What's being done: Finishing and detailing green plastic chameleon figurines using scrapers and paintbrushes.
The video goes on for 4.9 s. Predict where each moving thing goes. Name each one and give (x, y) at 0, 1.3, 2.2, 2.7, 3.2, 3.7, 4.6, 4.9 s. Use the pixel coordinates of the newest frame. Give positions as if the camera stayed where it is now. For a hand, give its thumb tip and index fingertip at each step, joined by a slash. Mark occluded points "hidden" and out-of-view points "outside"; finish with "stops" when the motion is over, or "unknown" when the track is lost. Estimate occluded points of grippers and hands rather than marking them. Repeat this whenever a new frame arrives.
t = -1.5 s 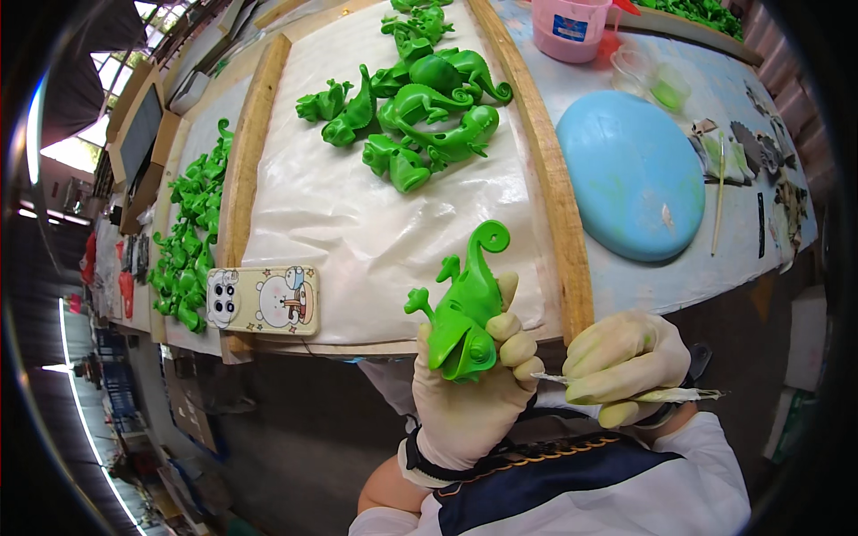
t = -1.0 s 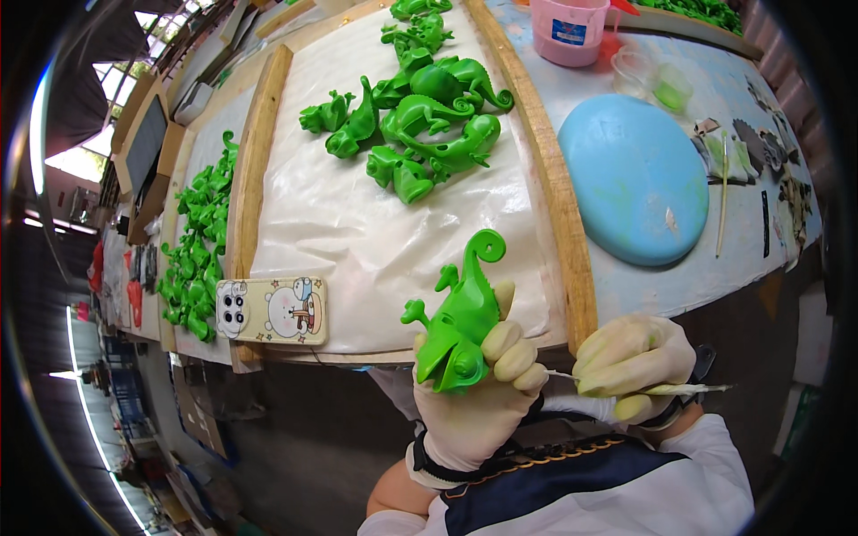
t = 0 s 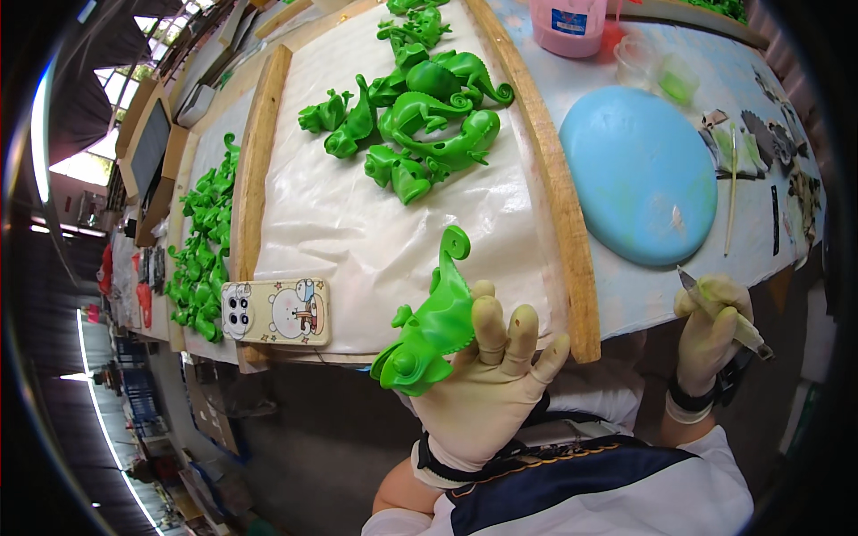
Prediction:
green plastic chameleon figurine: (436, 322) (464, 348) (376, 382) (378, 407) (398, 417) (371, 398) (351, 389) (381, 416)
tape-wrapped scraper knife: (725, 315) (799, 235) (776, 221) (786, 211) (784, 213) (783, 231) (771, 268) (693, 358)
black sanding strip: (775, 220) (775, 220) (775, 220) (775, 220) (775, 220) (775, 220) (763, 253) (721, 293)
left hand: (408, 335)/(476, 287) (456, 376)/(518, 297) (366, 411)/(387, 322) (371, 426)/(420, 369) (353, 375)/(437, 391) (342, 390)/(400, 369) (366, 373)/(374, 362) (337, 376)/(416, 386)
right hand: (736, 317)/(705, 286) (797, 205)/(797, 197) (784, 220)/(784, 212) (786, 212)/(788, 204) (781, 218)/(782, 214) (779, 230)/(777, 220) (761, 265)/(760, 276) (719, 372)/(716, 333)

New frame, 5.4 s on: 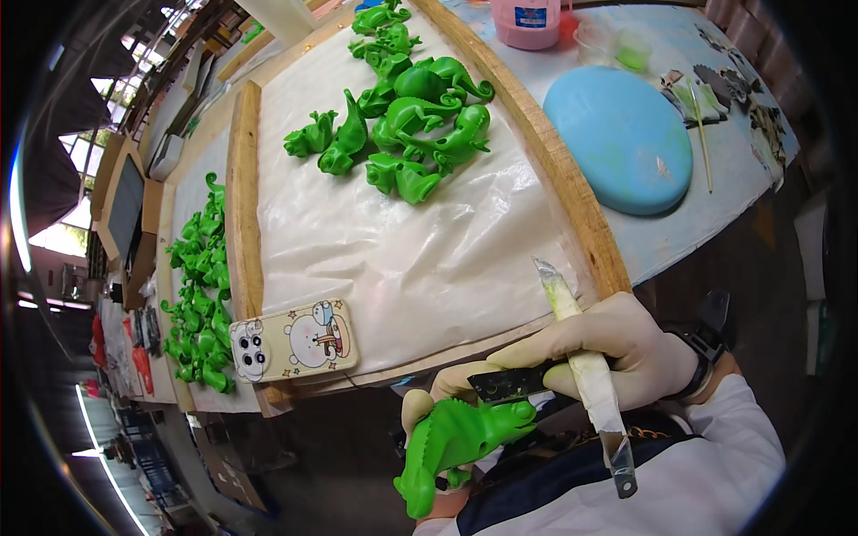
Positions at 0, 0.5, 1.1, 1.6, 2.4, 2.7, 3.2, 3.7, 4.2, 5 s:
green plastic chameleon figurine: (453, 434) (453, 436) (452, 432) (450, 439) (436, 367) (449, 318) (486, 264) (491, 267) (501, 261) (519, 270)
tape-wrapped scraper knife: (586, 368) (588, 371) (588, 379) (629, 354) (752, 164) (739, 152) (751, 151) (669, 62) (702, 63) (787, 190)
black sanding strip: (509, 383) (514, 387) (520, 398) (554, 363) hidden hidden hidden hidden hidden (741, 159)
wooden-handled paintbrush: (701, 135) (701, 135) (701, 135) (701, 135) (701, 135) (701, 135) (749, 122) (670, 34) (697, 32) (778, 167)
left hand: (431, 406)/(496, 367) (434, 397)/(495, 374) (427, 448)/(438, 375) (399, 409)/(470, 375) (436, 411)/(423, 306) (441, 357)/(436, 274) (487, 288)/(483, 236) (490, 295)/(485, 242) (499, 287)/(494, 233) (525, 309)/(508, 239)
right hand: (550, 383)/(514, 356) (552, 384)/(522, 360) (558, 404)/(528, 377) (582, 364)/(557, 334) (748, 157)/(749, 141) (731, 137)/(729, 126) (735, 115)/(737, 112) (656, 38)/(655, 37) (672, 34)/(667, 34) (769, 176)/(763, 167)

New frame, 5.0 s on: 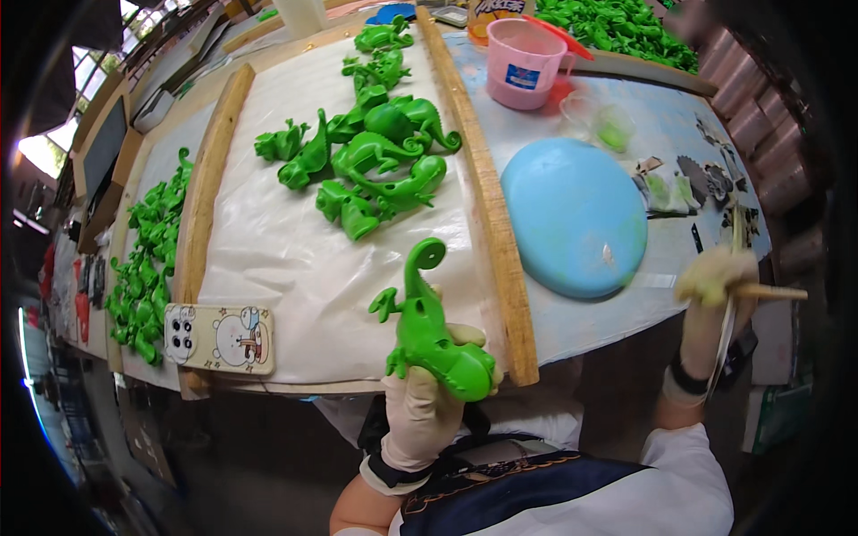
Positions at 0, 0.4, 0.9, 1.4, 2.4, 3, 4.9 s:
green plastic chameleon figurine: (425, 331) (422, 348) (442, 364) (442, 365) (452, 376) (431, 364) (451, 378)
tape-wrapped scraper knife: (731, 306) (628, 374) (621, 368) (621, 385) (643, 389) (638, 419) (609, 404)
wooden-handled paintbrush: (724, 287) (588, 398) (582, 393) (589, 423) (601, 428) (581, 456) (574, 439)
left hand: (415, 372)/(427, 296) (408, 396)/(422, 313) (419, 406)/(441, 332) (413, 397)/(437, 336) (417, 409)/(451, 342) (424, 407)/(416, 343) (417, 412)/(451, 345)
right hand: (713, 290)/(711, 278) (582, 426)/(563, 397) (584, 419)/(551, 393) (560, 453)/(554, 422) (607, 452)/(576, 425) (559, 497)/(553, 448) (544, 442)/(526, 439)

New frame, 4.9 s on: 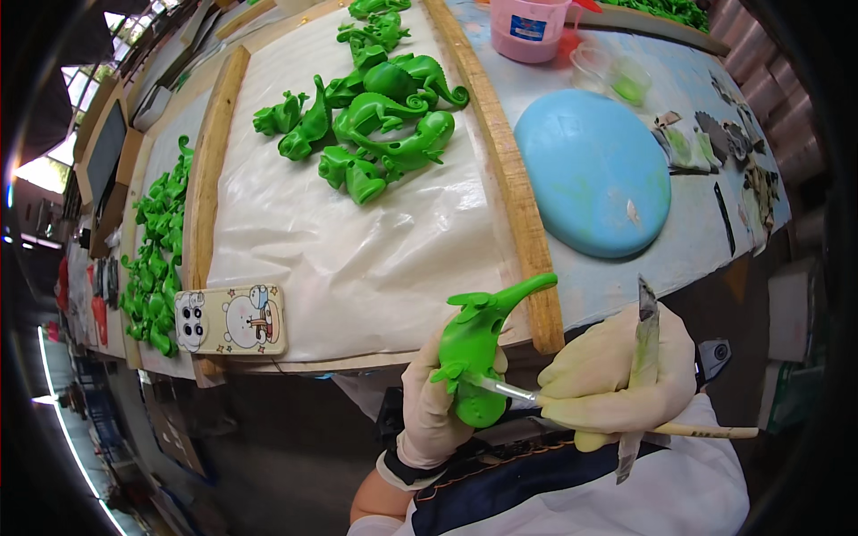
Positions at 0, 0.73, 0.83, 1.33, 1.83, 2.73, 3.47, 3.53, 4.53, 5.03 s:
green plastic chameleon figurine: (472, 347) (467, 353) (468, 354) (469, 355) (464, 357) (465, 357) (447, 339) (442, 331) (449, 319) (476, 335)
tape-wrapped scraper knife: (643, 375) (659, 367) (659, 372) (663, 369) (656, 363) (646, 357) (746, 251) (754, 198) (702, 107) (722, 190)
wooden-handled paintbrush: (606, 415) (629, 412) (622, 405) (615, 385) (612, 380) (619, 381) (737, 214) (746, 149) (701, 79) (721, 170)
left hand: (436, 386)/(471, 311) (425, 392)/(463, 315) (424, 394)/(462, 315) (437, 401)/(453, 321) (445, 405)/(434, 323) (442, 409)/(444, 315) (448, 388)/(439, 310) (447, 386)/(441, 308) (453, 363)/(451, 298) (481, 374)/(474, 306)
right hand: (574, 417)/(554, 415) (584, 436)/(573, 421) (576, 425)/(567, 412) (584, 406)/(571, 372) (573, 387)/(570, 381) (583, 412)/(575, 370) (738, 197)/(717, 180) (732, 138)/(723, 123) (684, 78)/(683, 80) (708, 168)/(706, 166)

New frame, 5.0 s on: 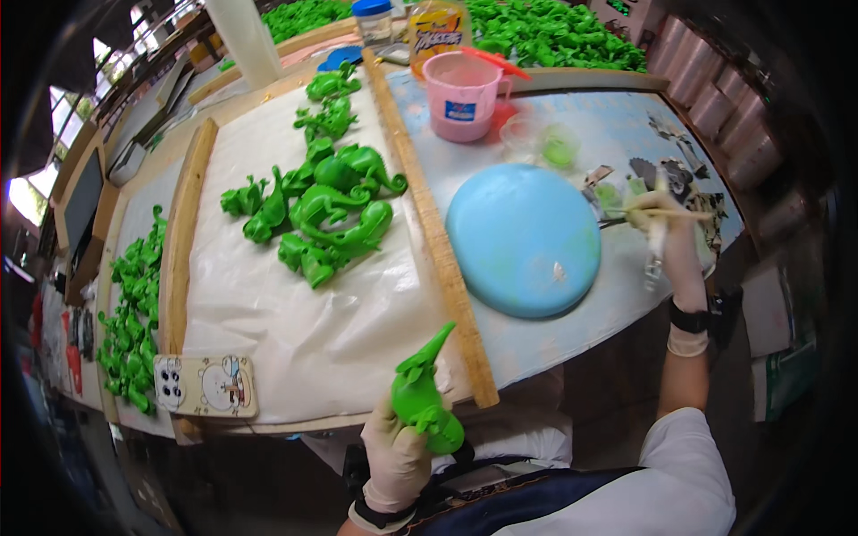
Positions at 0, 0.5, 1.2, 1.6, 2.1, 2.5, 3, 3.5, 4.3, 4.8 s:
green plastic chameleon figurine: (420, 394) (438, 402) (435, 403) (433, 403) (429, 404) (429, 406) (417, 406) (414, 411) (414, 412) (427, 406)
tape-wrapped scraper knife: (658, 230) (590, 385) (587, 376) (581, 388) (577, 392) (567, 375) (577, 381) (564, 400) (601, 382) (572, 386)
wooden-handled paintbrush: (656, 212) (562, 423) (566, 404) (555, 422) (551, 424) (555, 412) (551, 409) (539, 435) (573, 414) (562, 424)
left hand: (420, 425)/(420, 369) (445, 448)/(432, 381) (453, 440)/(415, 376) (454, 450)/(419, 380) (426, 446)/(426, 383) (421, 449)/(431, 381) (400, 448)/(433, 380) (384, 446)/(436, 382) (400, 453)/(430, 384) (436, 457)/(410, 382)
right hand: (641, 213)/(640, 212) (540, 438)/(522, 421) (526, 425)/(521, 405) (533, 438)/(515, 425) (514, 429)/(522, 428) (510, 413)/(507, 408) (515, 402)/(523, 417) (510, 440)/(503, 439) (524, 448)/(517, 434) (514, 444)/(512, 427)

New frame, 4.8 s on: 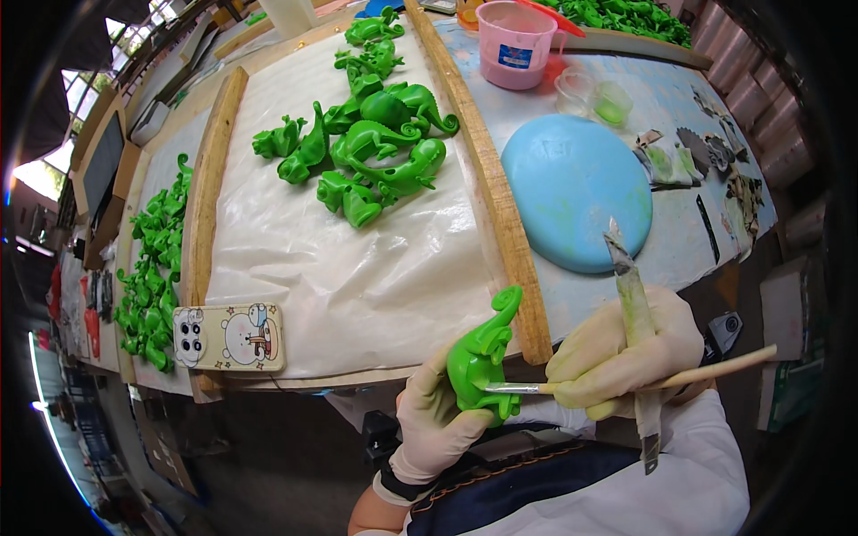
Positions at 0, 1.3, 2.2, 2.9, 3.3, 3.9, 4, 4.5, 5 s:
green plastic chameleon figurine: (477, 362) (468, 360) (470, 358) (475, 363) (475, 361) (444, 351) (438, 353) (444, 351) (444, 345)
tape-wrapped scraper knife: (639, 342) (637, 312) (642, 353) (649, 326) (642, 319) (645, 374) (638, 385) (638, 356) (639, 386)
wooden-handled paintbrush: (627, 383) (625, 328) (621, 398) (627, 365) (627, 357) (610, 411) (604, 421) (617, 394) (611, 424)
left hand: (487, 419)/(457, 336) (459, 407)/(464, 334) (448, 388)/(483, 332) (441, 401)/(492, 345) (445, 393)/(491, 343) (461, 396)/(441, 329) (461, 394)/(439, 331) (463, 395)/(435, 331) (464, 385)/(441, 327)
right hand: (575, 405)/(578, 385) (617, 362)/(584, 324) (608, 437)/(575, 398) (596, 414)/(577, 380) (607, 413)/(572, 371) (564, 439)/(560, 405) (565, 445)/(564, 406) (562, 437)/(555, 387) (556, 430)/(549, 409)

